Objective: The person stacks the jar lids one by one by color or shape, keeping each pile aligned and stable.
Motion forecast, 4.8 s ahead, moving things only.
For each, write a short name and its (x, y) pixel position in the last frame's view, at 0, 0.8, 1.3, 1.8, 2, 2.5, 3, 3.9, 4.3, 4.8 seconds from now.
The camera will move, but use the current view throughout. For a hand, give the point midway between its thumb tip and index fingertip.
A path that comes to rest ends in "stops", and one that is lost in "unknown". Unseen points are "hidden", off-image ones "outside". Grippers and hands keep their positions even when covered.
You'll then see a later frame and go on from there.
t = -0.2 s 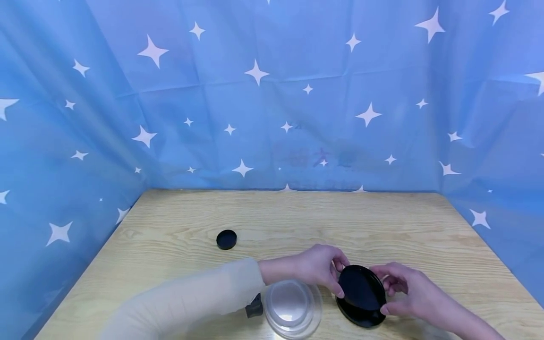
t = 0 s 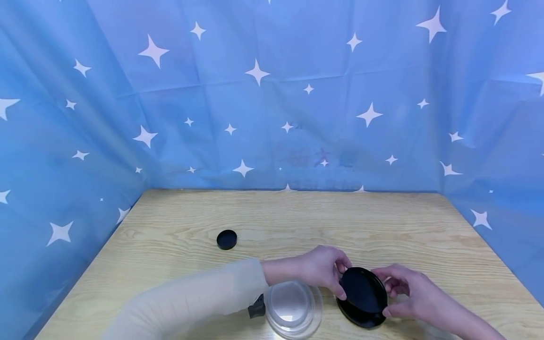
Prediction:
medium black lid: (364, 290) (364, 294) (355, 299) stops
left hand: (354, 284) (355, 288) (351, 279) (331, 260) (314, 247) (259, 225) (221, 225) (220, 236) (224, 238) (228, 238)
right hand: (383, 291) (384, 295) (383, 286) (359, 256) (344, 243) (302, 216) (269, 218) (251, 229) (247, 233) (244, 235)

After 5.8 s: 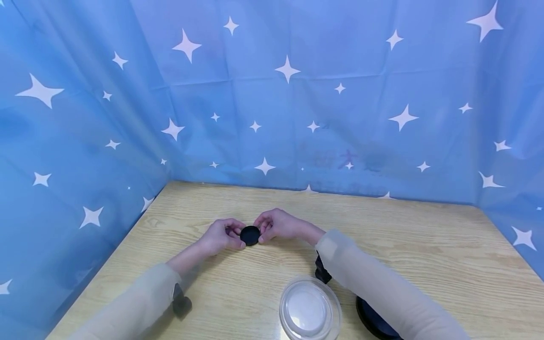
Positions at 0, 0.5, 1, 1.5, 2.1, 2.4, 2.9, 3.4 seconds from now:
small black lid: (250, 236) (256, 235) (287, 239) (319, 246) (354, 263) (366, 272) (379, 288) (386, 298)
left hand: (251, 237) (256, 237) (286, 239) (318, 246) (351, 262) (362, 271) (375, 286) (381, 296)
right hand: (263, 234) (269, 235) (301, 239) (334, 246) (368, 263) (379, 272) (392, 289) (398, 300)

